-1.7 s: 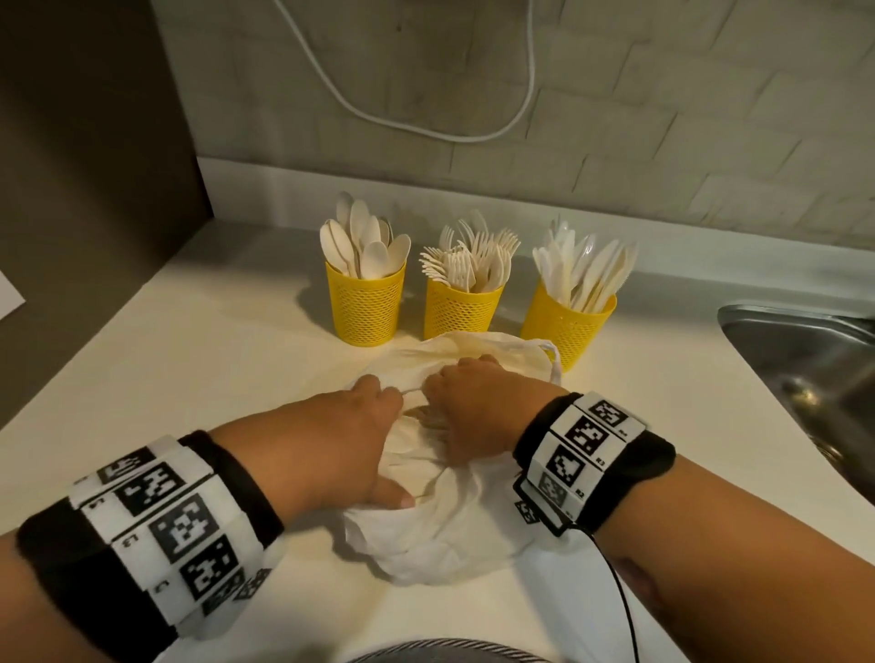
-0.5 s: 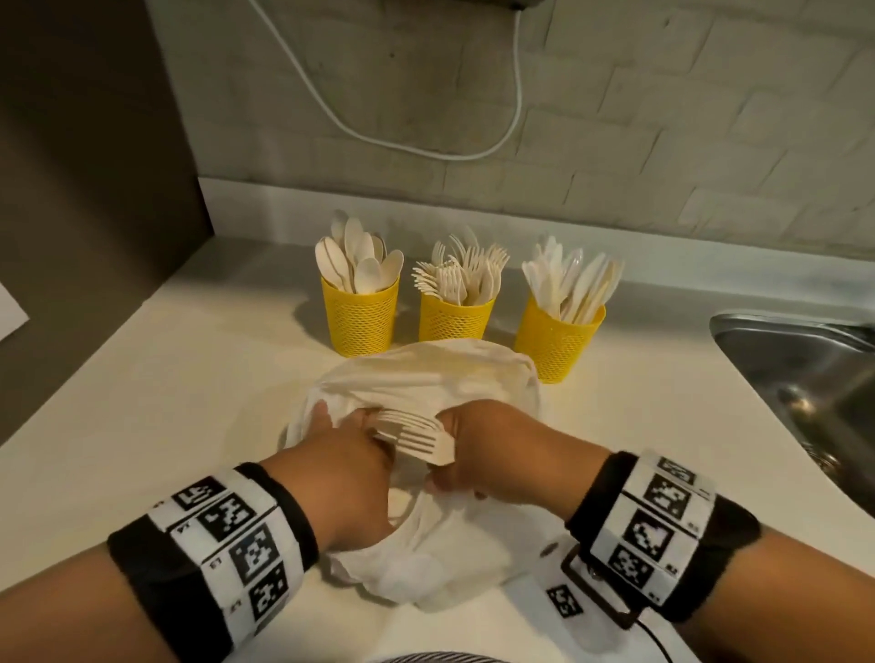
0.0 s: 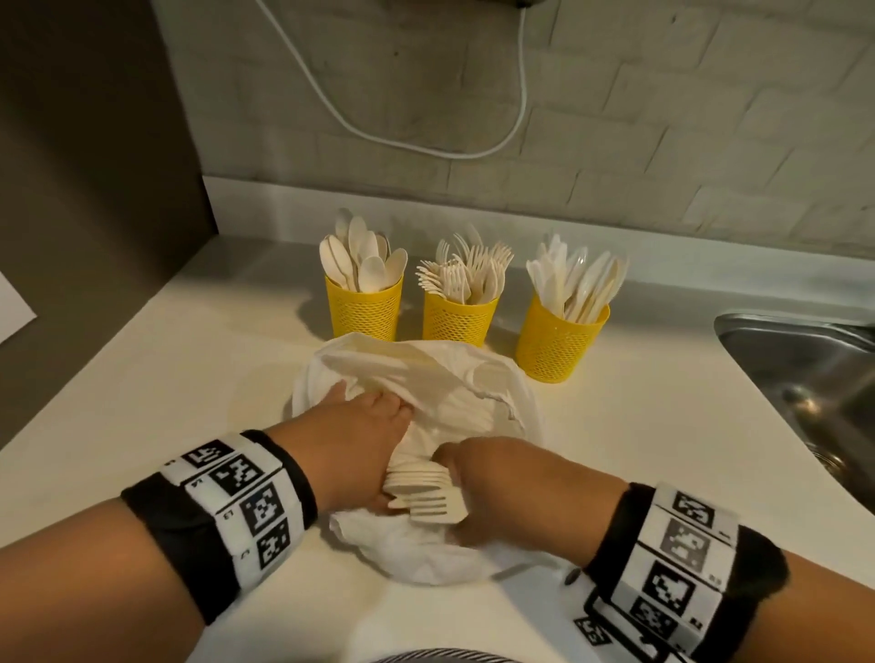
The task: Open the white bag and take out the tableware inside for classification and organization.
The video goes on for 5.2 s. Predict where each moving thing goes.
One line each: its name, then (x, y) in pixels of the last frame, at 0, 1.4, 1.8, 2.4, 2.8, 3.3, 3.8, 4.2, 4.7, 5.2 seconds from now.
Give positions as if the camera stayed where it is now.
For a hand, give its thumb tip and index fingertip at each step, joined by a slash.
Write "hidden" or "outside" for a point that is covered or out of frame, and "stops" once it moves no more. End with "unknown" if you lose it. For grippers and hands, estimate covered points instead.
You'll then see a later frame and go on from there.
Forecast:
white bag: (424, 451) (433, 437) (441, 439) (446, 460) (449, 450) (467, 435) (472, 445) (502, 527) (456, 505) (456, 505)
bunch of mixed plastic cutlery: (431, 495) (449, 442) (451, 445) (466, 426) (514, 370) (573, 327) (573, 377) (627, 286) (670, 112) (518, 215)
left hand: (405, 498)/(412, 408) (429, 536)/(437, 527) (398, 519)/(427, 511) (417, 547)/(451, 536) (411, 614)/(503, 568) (471, 510)/(495, 487) (366, 347)/(412, 311) (454, 571)/(505, 459) (430, 154)/(493, 221) (458, 276)/(500, 281)
right hand: (447, 534)/(436, 483) (483, 503)/(461, 434) (476, 479)/(472, 440) (488, 473)/(481, 442) (487, 430)/(482, 407) (538, 376)/(524, 362) (556, 449)/(544, 426) (586, 303)/(581, 299) (614, 80)/(625, 84) (445, 247)/(462, 232)

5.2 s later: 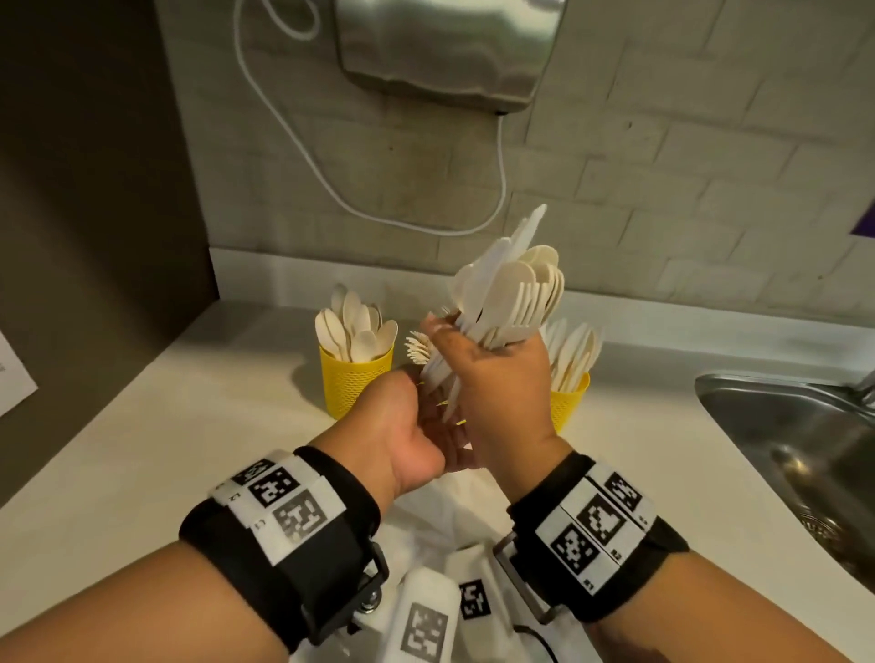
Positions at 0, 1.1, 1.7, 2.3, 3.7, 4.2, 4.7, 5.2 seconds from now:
bunch of mixed plastic cutlery: (495, 303) (412, 380) (402, 382) (409, 384) (329, 394) (303, 387) (296, 387) (294, 385)
small stack of plastic spoons: hidden hidden hidden hidden (492, 334) (392, 270) (382, 309) (355, 327)
left hand: (442, 353)/(482, 358) (458, 390)/(467, 386) (433, 395)/(449, 374) (444, 393)/(455, 377) (356, 370)/(364, 387) (335, 364)/(338, 375) (324, 363)/(331, 367) (329, 362)/(338, 359)
right hand: (429, 330)/(445, 318) (393, 454)/(388, 421) (425, 367)/(420, 388) (422, 358)/(422, 392) (476, 343)/(468, 336) (381, 291)/(378, 281) (370, 323)/(373, 310) (374, 340)/(385, 303)

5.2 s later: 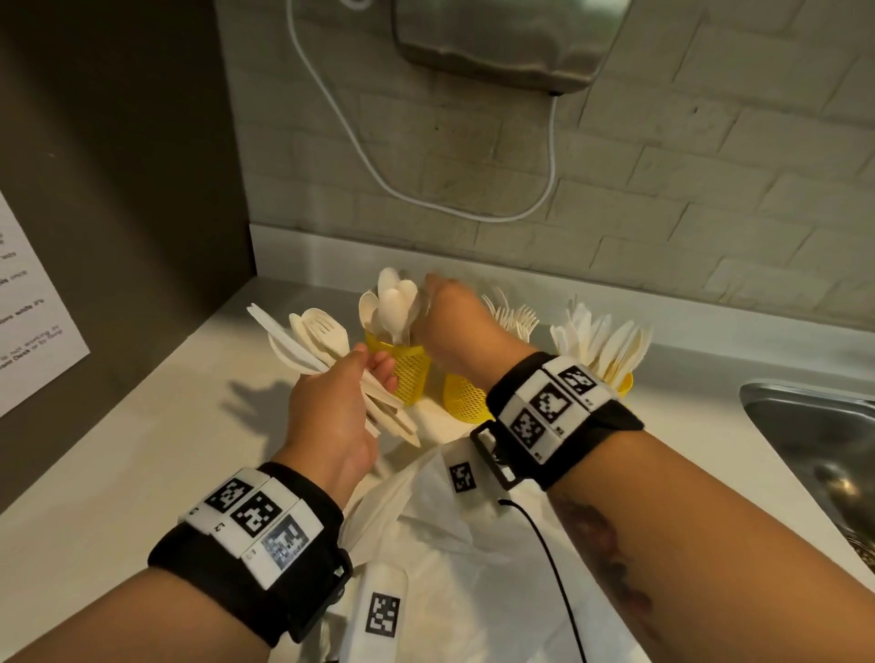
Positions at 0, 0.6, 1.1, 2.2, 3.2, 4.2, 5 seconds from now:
bunch of mixed plastic cutlery: (332, 366) (445, 375) (446, 370) (431, 362) (429, 366) (447, 372) (437, 366)
white plastic fork: hidden (499, 358) (535, 349) (500, 304) (504, 297) stops
handful of plastic spoons: hidden hidden hidden hidden (485, 344) (510, 332) (512, 362)
left hand: (368, 345)/(376, 343) (487, 372)/(507, 368) (487, 378)/(500, 372) (469, 373)/(481, 360) (470, 377)/(478, 365) (483, 372)/(488, 385) (485, 391)/(491, 397)
right hand: (413, 326)/(425, 289) (492, 369)/(477, 360) (516, 352)/(510, 365) (516, 296)/(512, 289) (482, 342)/(488, 357) (481, 339)/(478, 356) (467, 368)/(468, 357)

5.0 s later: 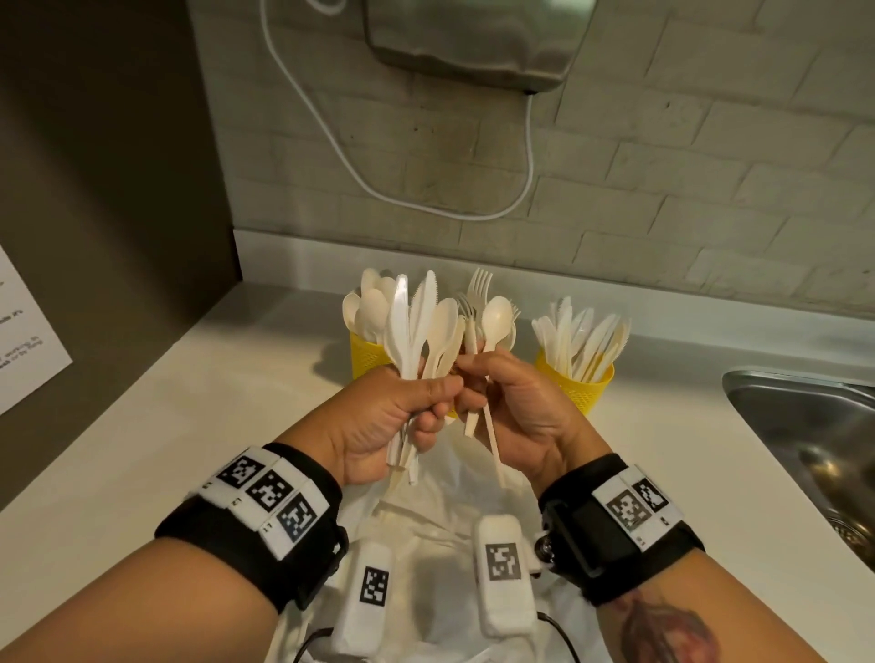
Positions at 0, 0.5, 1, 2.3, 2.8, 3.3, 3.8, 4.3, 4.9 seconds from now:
bunch of mixed plastic cutlery: (417, 362) (425, 367) (402, 358) (347, 349) (281, 325) (301, 325) (366, 310) (476, 339) (482, 343)
handful of plastic spoons: (491, 355) (468, 340) (471, 337) (440, 299) (412, 271) (371, 313) stops
left hand: (465, 385)/(471, 391) (452, 395)/(479, 351) (425, 401)/(455, 355) (377, 338)/(394, 356) (311, 321)/(328, 339) (340, 334)/(346, 339) (392, 335)/(400, 325) (477, 367)/(477, 362) (470, 360)/(492, 376)
right hand: (448, 363)/(447, 352) (431, 368)/(437, 366) (427, 358)/(430, 334) (393, 314)/(386, 316) (399, 298)/(404, 306) (388, 333)/(393, 330) (364, 321)/(379, 320) (485, 342)/(460, 344) (497, 351)/(472, 356)

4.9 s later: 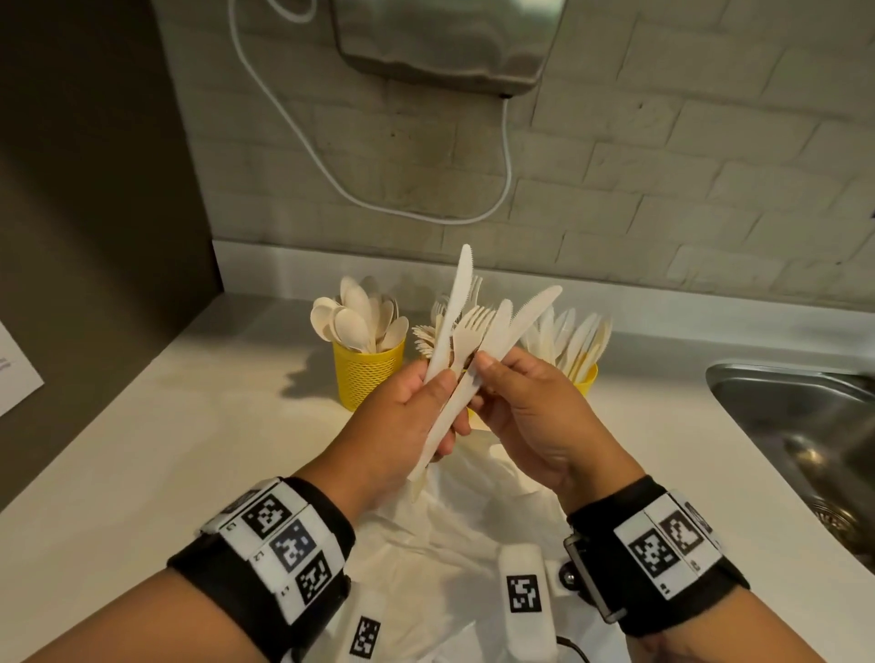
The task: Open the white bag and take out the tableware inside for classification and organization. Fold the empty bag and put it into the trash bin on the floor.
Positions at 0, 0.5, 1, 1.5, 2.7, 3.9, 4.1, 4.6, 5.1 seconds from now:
white bag: (451, 561) (451, 561) (451, 561) (451, 561) (451, 561) (451, 561) (451, 561) (451, 561) (463, 611)
bunch of mixed plastic cutlery: (462, 349) (444, 326) (455, 347) hidden hidden hidden hidden hidden hidden
handful of plastic knives: (499, 349) (524, 332) (493, 319) (542, 332) (581, 329) (538, 338) (538, 335) (569, 350) (569, 350)
white plastic fork: (463, 353) (451, 333) (443, 341) (444, 343) (457, 316) (465, 330) (465, 320) (459, 340) (459, 340)
left hand: (451, 366)/(474, 381) (436, 366)/(437, 365) (457, 367)/(476, 345) (440, 368)/(458, 366) (458, 332)/(457, 337) (482, 348)/(466, 326) (475, 325)/(454, 316) (435, 415)/(408, 400) (378, 494)/(394, 471)
right hand: (477, 356)/(453, 361) (478, 335)/(486, 362) (462, 338)/(460, 359) (519, 322)/(507, 333) (559, 337)/(567, 353) (497, 367)/(534, 304) (500, 353)/(537, 299) (534, 521)/(546, 470) (526, 533)/(548, 523)

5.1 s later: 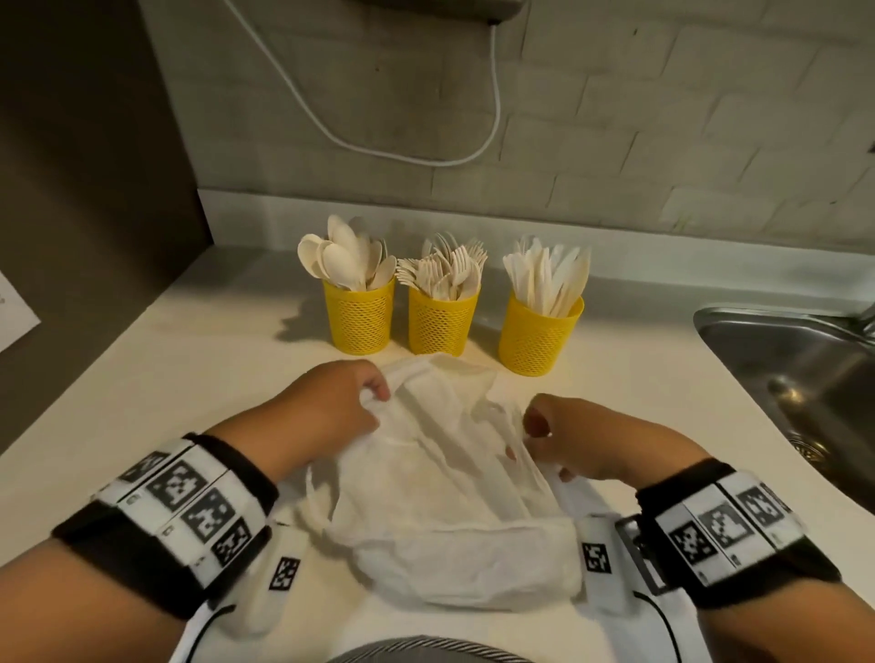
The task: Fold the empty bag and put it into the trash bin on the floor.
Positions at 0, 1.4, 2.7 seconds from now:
white bag: (444, 492) (411, 353) (451, 444)
left hand: (371, 419)/(385, 398) (266, 230)/(289, 232) (422, 425)/(406, 397)
right hand: (511, 451)/(532, 442) (522, 389)/(560, 268) (490, 435)/(495, 408)

